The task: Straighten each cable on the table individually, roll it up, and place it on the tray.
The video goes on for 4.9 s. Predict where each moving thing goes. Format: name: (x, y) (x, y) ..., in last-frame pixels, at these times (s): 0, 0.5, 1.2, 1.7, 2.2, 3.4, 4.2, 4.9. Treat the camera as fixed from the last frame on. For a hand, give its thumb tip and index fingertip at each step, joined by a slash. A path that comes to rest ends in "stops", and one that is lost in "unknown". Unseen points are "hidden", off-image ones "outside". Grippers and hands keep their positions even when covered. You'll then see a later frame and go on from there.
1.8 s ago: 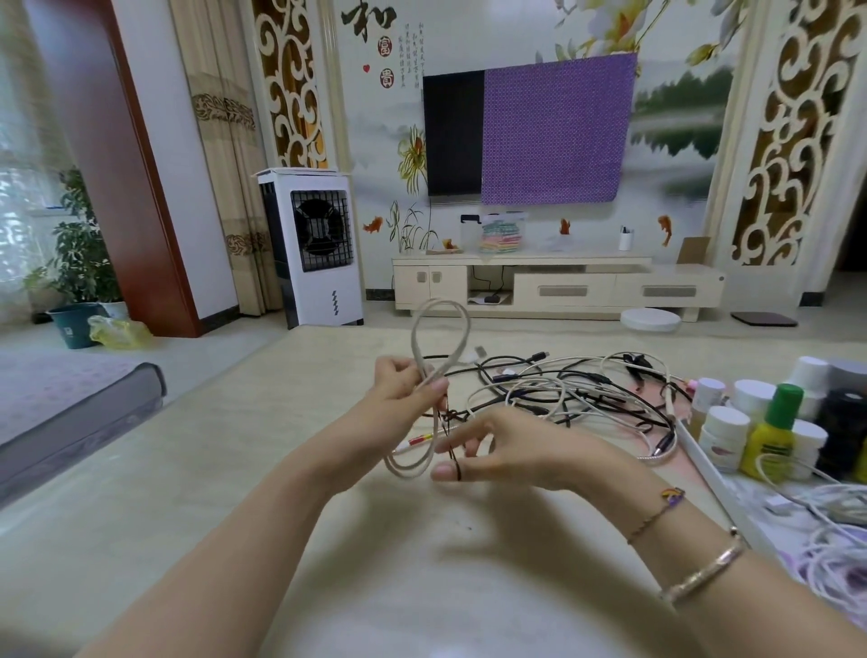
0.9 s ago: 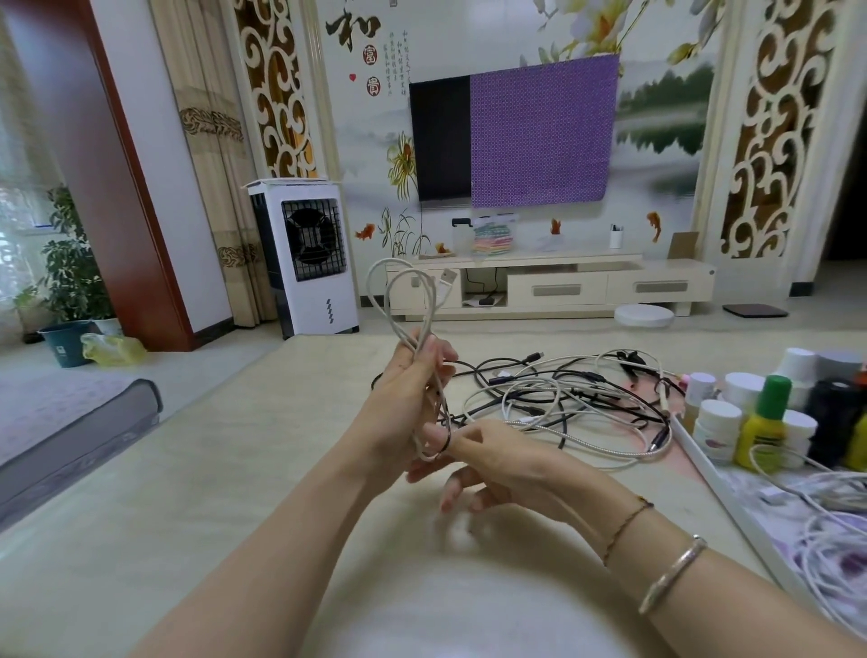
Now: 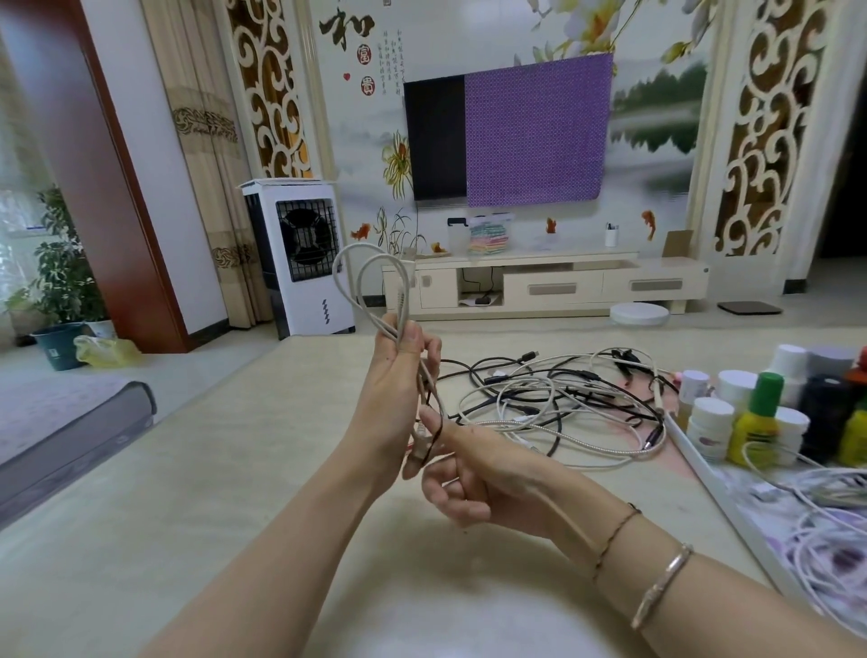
white USB cable: (404, 339) (376, 370) (402, 405) (420, 381) (458, 414) (458, 400) (473, 411) (834, 445)
black elastic band: (435, 427) (447, 399) (434, 406) (475, 412) hidden hidden hidden hidden
left hand: (415, 319)/(430, 340) (396, 348)/(409, 356) (447, 413)/(445, 418) (493, 435)/(506, 430) (448, 405)/(458, 426) (450, 400)/(452, 367) (500, 443)/(478, 424) outside
right hand: (414, 411)/(410, 477) (446, 398)/(471, 424) (441, 417)/(456, 440) (469, 397)/(485, 424) (478, 396)/(488, 425) (494, 374)/(481, 390) (525, 352)/(512, 378) outside

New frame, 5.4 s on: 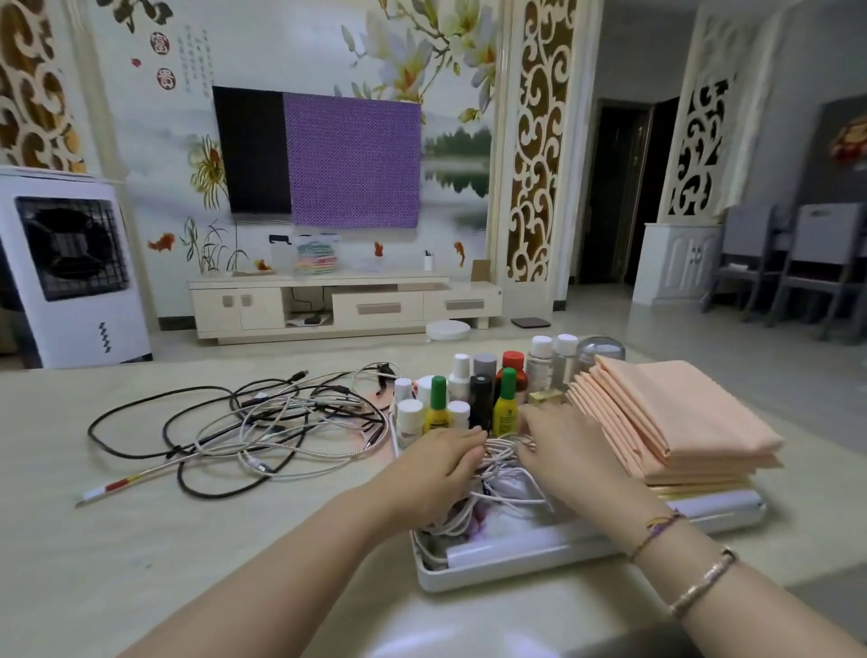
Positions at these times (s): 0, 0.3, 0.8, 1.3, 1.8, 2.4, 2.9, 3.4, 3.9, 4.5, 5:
white USB cable with bulky plug: (271, 423) (271, 423) (183, 453) (159, 457) (145, 462) (159, 465) (111, 477) (47, 526) (54, 541) (8, 549) outside
left hand: (486, 442)/(493, 429) (368, 431)/(388, 439) (123, 471)/(151, 452) (149, 428)/(164, 466) (83, 434)/(104, 441) (25, 476)/(52, 465) (100, 418)/(101, 423) (23, 453)/(56, 459) (71, 483)/(71, 523) (30, 531)/(55, 524) outside
right hand: (514, 430)/(515, 420) (411, 405)/(396, 407) (232, 438)/(221, 428) (173, 451)/(168, 453) (226, 448)/(209, 450) (214, 419)/(167, 411) (111, 465)/(113, 444) (147, 503)/(115, 521) (89, 524)/(82, 518) (162, 472)/(130, 457) (176, 418)/(172, 398)

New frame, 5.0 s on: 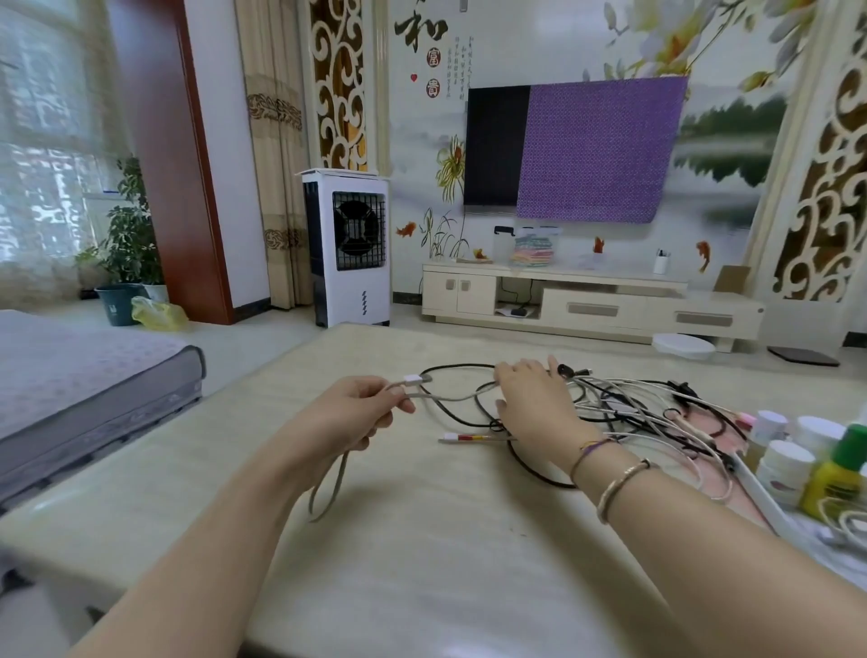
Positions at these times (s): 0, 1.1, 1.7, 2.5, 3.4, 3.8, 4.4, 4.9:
white USB cable with bulky plug: (393, 396) (424, 423) (385, 446) (430, 422) (461, 416) (462, 418) (451, 410) (432, 392)
left hand: (403, 386)/(414, 413) (420, 354)/(425, 377) (399, 368)/(399, 388) (450, 403)/(461, 424) (474, 368)/(484, 393) (464, 372)/(481, 397) (426, 344)/(446, 372) (431, 346)/(429, 362)
right hand: (508, 394)/(500, 374) (445, 450)/(435, 471) (524, 442)/(509, 439) (510, 428)/(510, 431) (483, 393)/(480, 395) (466, 416)/(474, 401) (481, 427)/(483, 435) (498, 429)/(480, 434)

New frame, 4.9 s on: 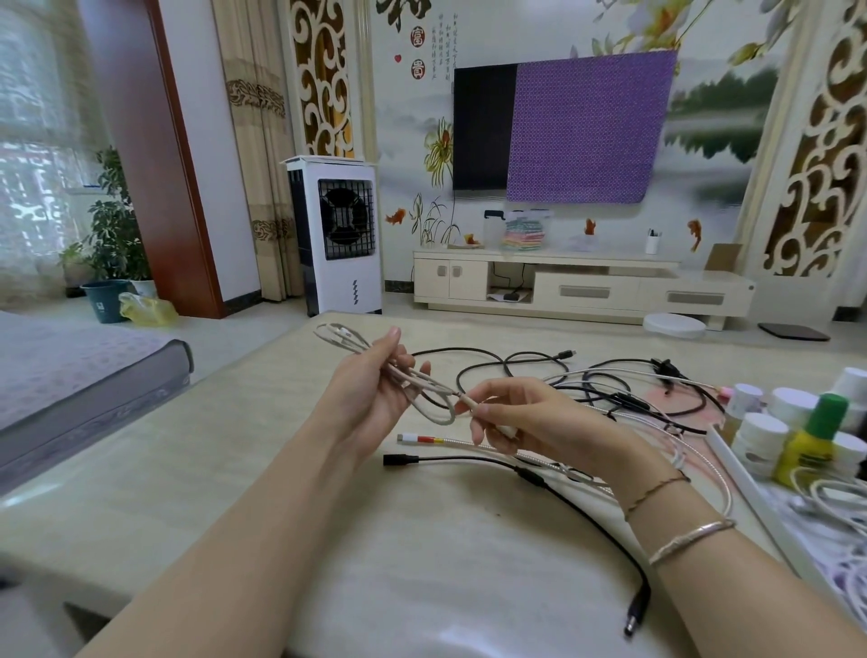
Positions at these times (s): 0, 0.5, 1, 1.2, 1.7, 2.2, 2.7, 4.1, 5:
white USB cable with bulky plug: (404, 376) (411, 378) (444, 412) (462, 415) (464, 425) (497, 428) (492, 426) (520, 439) (530, 436)
black elastic band: hidden hidden hidden (577, 470) (582, 465) (568, 412) (538, 397) (597, 412) (562, 416)
left hand: (403, 330)/(399, 345) (409, 329)/(423, 344) (454, 339)/(459, 367) (491, 361)/(484, 387) (494, 395)/(487, 405) (535, 402)/(528, 421) (527, 405)/(527, 409) (559, 482)/(561, 484) (581, 442)/(556, 407)
right hand: (472, 410)/(454, 416) (476, 405)/(461, 407) (547, 420)/(539, 431) (579, 455)/(566, 461) (585, 462)/(582, 466) (577, 415)/(581, 409) (549, 394)/(563, 382) (614, 345)/(570, 356) (562, 410)/(546, 418)

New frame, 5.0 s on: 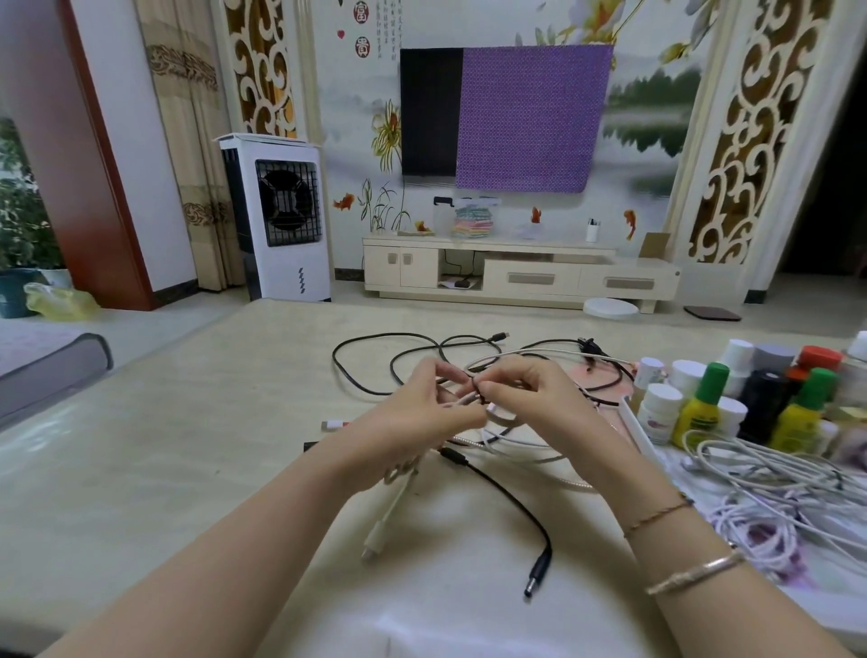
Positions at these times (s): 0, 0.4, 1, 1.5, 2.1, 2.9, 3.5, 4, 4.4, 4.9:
white USB cable with bulky plug: (447, 414) (468, 407) (529, 384) (860, 383) (789, 470) stops
thin white USB cable: (528, 441) (528, 441) (528, 441) (528, 441) (528, 441) (528, 441) (465, 406) (460, 417) (446, 414) (426, 384)
black elastic band: (478, 393) (478, 400) (544, 388) hidden hidden hidden hidden hidden hidden hidden
left hand: (493, 417)/(474, 385) (476, 401)/(473, 400) (536, 384)/(511, 369) (828, 381)/(802, 365) (662, 389)/(680, 384) (409, 430)/(422, 424) (449, 385)/(457, 410) (378, 376)/(392, 371) (471, 409)/(440, 428) (395, 386)/(415, 397)
right hand: (479, 388)/(463, 396) (497, 368)/(490, 382) (560, 320)/(568, 337) outside (828, 393)/(773, 392) (467, 446)/(467, 426) (448, 424)/(450, 412) (516, 412)/(515, 411) (465, 419)/(466, 417) (500, 385)/(505, 397)

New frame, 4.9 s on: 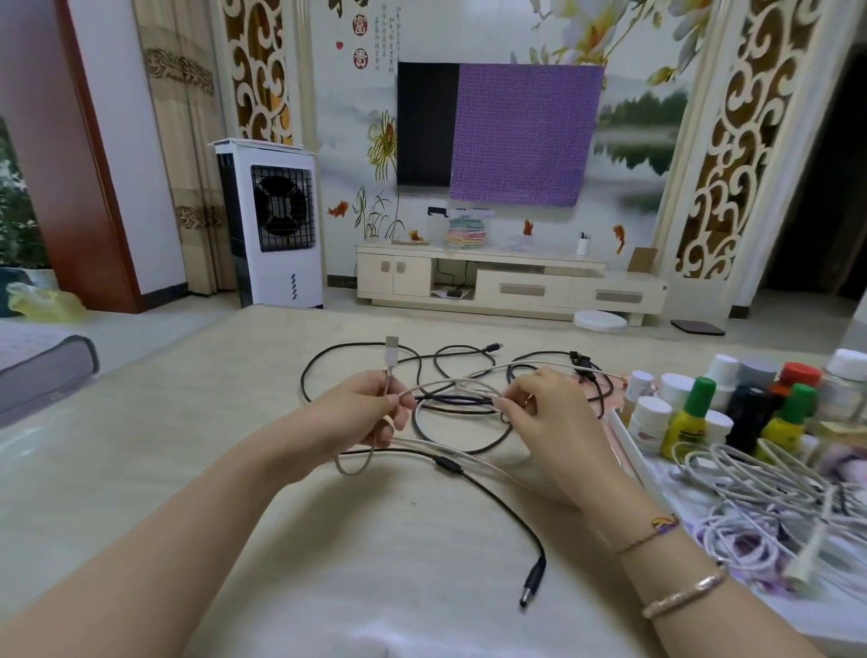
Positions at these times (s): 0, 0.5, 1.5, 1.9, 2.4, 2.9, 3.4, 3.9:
thin white USB cable: (420, 393) (446, 370) (382, 394) (414, 451) (411, 441) (410, 400) (426, 385) (428, 385)
left hand: (394, 395)/(414, 407) (485, 409)/(463, 379) (373, 323)/(379, 348) (427, 409)/(428, 440) (451, 425)/(445, 423) (430, 373)/(441, 370) (451, 402)/(439, 376) (453, 365)/(453, 386)
right hand: (496, 396)/(501, 408) (451, 360)/(460, 366) (470, 431)/(468, 433) (441, 443)/(459, 429) (464, 416)/(462, 417) (440, 411)/(441, 405) (466, 358)/(462, 378) (449, 381)/(459, 371)

